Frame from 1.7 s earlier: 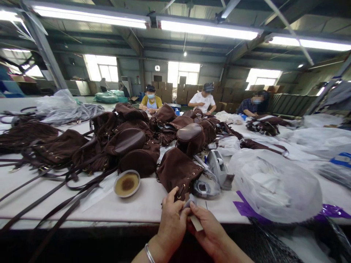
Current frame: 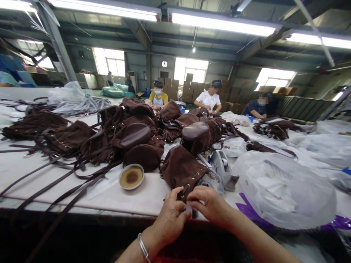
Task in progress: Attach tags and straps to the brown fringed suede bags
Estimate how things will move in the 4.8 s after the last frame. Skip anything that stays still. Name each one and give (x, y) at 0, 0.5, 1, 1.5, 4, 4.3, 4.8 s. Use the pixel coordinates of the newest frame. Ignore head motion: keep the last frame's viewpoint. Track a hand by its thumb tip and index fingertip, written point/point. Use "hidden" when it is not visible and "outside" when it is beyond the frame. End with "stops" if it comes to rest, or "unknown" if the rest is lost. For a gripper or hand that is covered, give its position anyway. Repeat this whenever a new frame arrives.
small wrapped strap bundle with tag: (189, 209) (189, 207) (189, 208) (190, 205) (195, 201) (197, 202) (198, 203)
piece of clear tape: hidden hidden hidden hidden (237, 181) (208, 206) (199, 206)
left hand: (188, 213)/(192, 216) (188, 213)/(190, 217) (188, 214)/(192, 213) (189, 211)/(193, 210) (195, 202)/(194, 203) (196, 203)/(198, 206) (193, 206)/(198, 208)
right hand: (192, 202)/(189, 205) (192, 208)/(195, 216) (192, 205)/(189, 206) (193, 208)/(193, 208) (237, 184)/(236, 187) (210, 204)/(210, 213) (199, 203)/(203, 217)

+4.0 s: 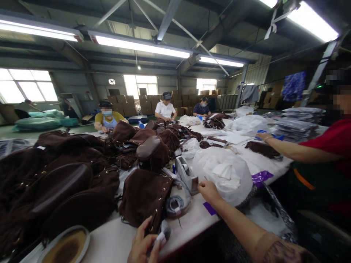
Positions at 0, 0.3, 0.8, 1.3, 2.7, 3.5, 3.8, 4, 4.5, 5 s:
brown fringed suede bag: (145, 197) (145, 197) (143, 197) (145, 199) (146, 196) (143, 194) (152, 194) (155, 177) (146, 199) (149, 196)
coiled strap in white wrapping: (178, 202) (178, 202) (178, 202) (178, 202) (178, 202) (178, 202) (183, 182) (178, 162) (149, 250) (149, 250)
small wrapped strap bundle with tag: (163, 234) (165, 234) (166, 236) (171, 234) (147, 226) (164, 248) (179, 221) (179, 226) (193, 225) (193, 225)
piece of clear tape: (197, 185) (171, 237) (165, 242) hidden hidden hidden hidden hidden hidden hidden
left hand: (159, 239)/(161, 240) (159, 242)/(164, 243) (157, 249)/(164, 247) (155, 253)/(166, 242) (144, 241)/(147, 238) (158, 202)/(161, 198) (152, 178)/(153, 173) (144, 177)/(143, 165) outside/(162, 249) (150, 221)/(157, 187)
right hand: (199, 187)/(198, 191) (173, 234)/(175, 245) (163, 239)/(172, 253) (163, 238)/(169, 247) (142, 235)/(139, 240) (186, 213)/(185, 210) (182, 197)/(179, 195) (174, 177)/(174, 165) (172, 245)/(151, 233) (170, 246)/(162, 245)

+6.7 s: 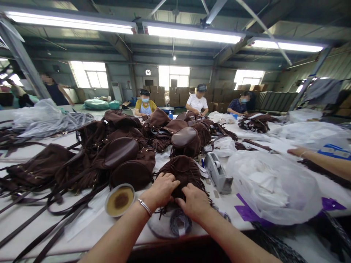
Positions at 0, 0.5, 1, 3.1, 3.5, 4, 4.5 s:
brown fringed suede bag: (182, 179) (179, 179) (177, 184) (187, 182) (186, 181) (188, 180) (191, 180)
left hand: (175, 197)/(180, 185) (171, 190)/(170, 182) (162, 176)/(164, 178) (193, 198)/(194, 201) (189, 195)/(192, 198) (191, 197)/(197, 199) (196, 196)/(198, 204)
right hand: (180, 199)/(184, 196) (185, 190)/(183, 193) (165, 171)/(164, 172) (194, 219)/(187, 219) (200, 222)/(197, 216) (190, 207)/(192, 217) (189, 211)/(193, 222)

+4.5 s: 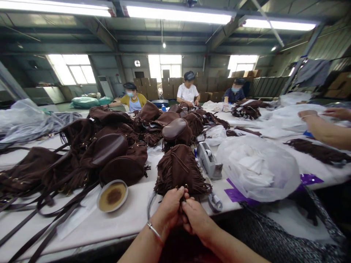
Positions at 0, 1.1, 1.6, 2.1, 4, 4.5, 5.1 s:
brown fringed suede bag: (180, 171) (181, 175) (179, 178) (178, 174) hidden hidden (179, 174)
left hand: (185, 186)/(187, 192) (156, 184)/(160, 177) (176, 194)/(180, 207) (180, 197)/(184, 202) unknown
right hand: (177, 200)/(182, 209) (179, 200)/(180, 211) (170, 212)/(171, 227) (195, 194)/(188, 190) unknown

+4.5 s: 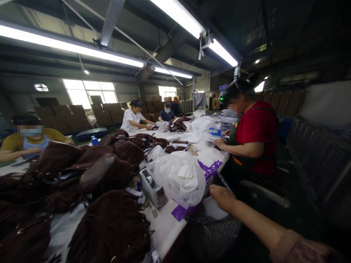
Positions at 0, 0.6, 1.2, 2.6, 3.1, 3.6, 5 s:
brown fringed suede bag: hidden (103, 250) (94, 254) (99, 249) (97, 249) (101, 247) (100, 251)
right hand: (216, 196)/(212, 198) (153, 249)/(159, 245) outside outside outside outside outside

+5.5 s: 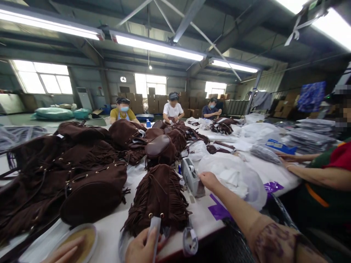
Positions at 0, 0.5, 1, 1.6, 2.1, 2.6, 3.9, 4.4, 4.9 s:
brown fringed suede bag: (159, 199) (159, 199) (158, 199) (151, 197) (151, 198) (155, 198) hidden hidden (156, 199)
white tissue paper sheet: (155, 231) (155, 231) (155, 231) (151, 235) (151, 238) (153, 235) hidden hidden (149, 242)
piece of clear tape: (197, 175) (201, 179) (200, 199) (151, 228) (151, 231) hidden hidden hidden hidden
piece of clear tape: hidden hidden hidden hidden hidden hidden (196, 174) (199, 178) (201, 196)
right hand: (199, 174)/(201, 180) (202, 179)/(203, 183) (198, 197)/(200, 202) (154, 229)/(156, 234) (156, 231)/(156, 235) (160, 231)/(158, 227) (195, 176)/(196, 180) (201, 179)/(202, 181) (199, 197)/(202, 201)

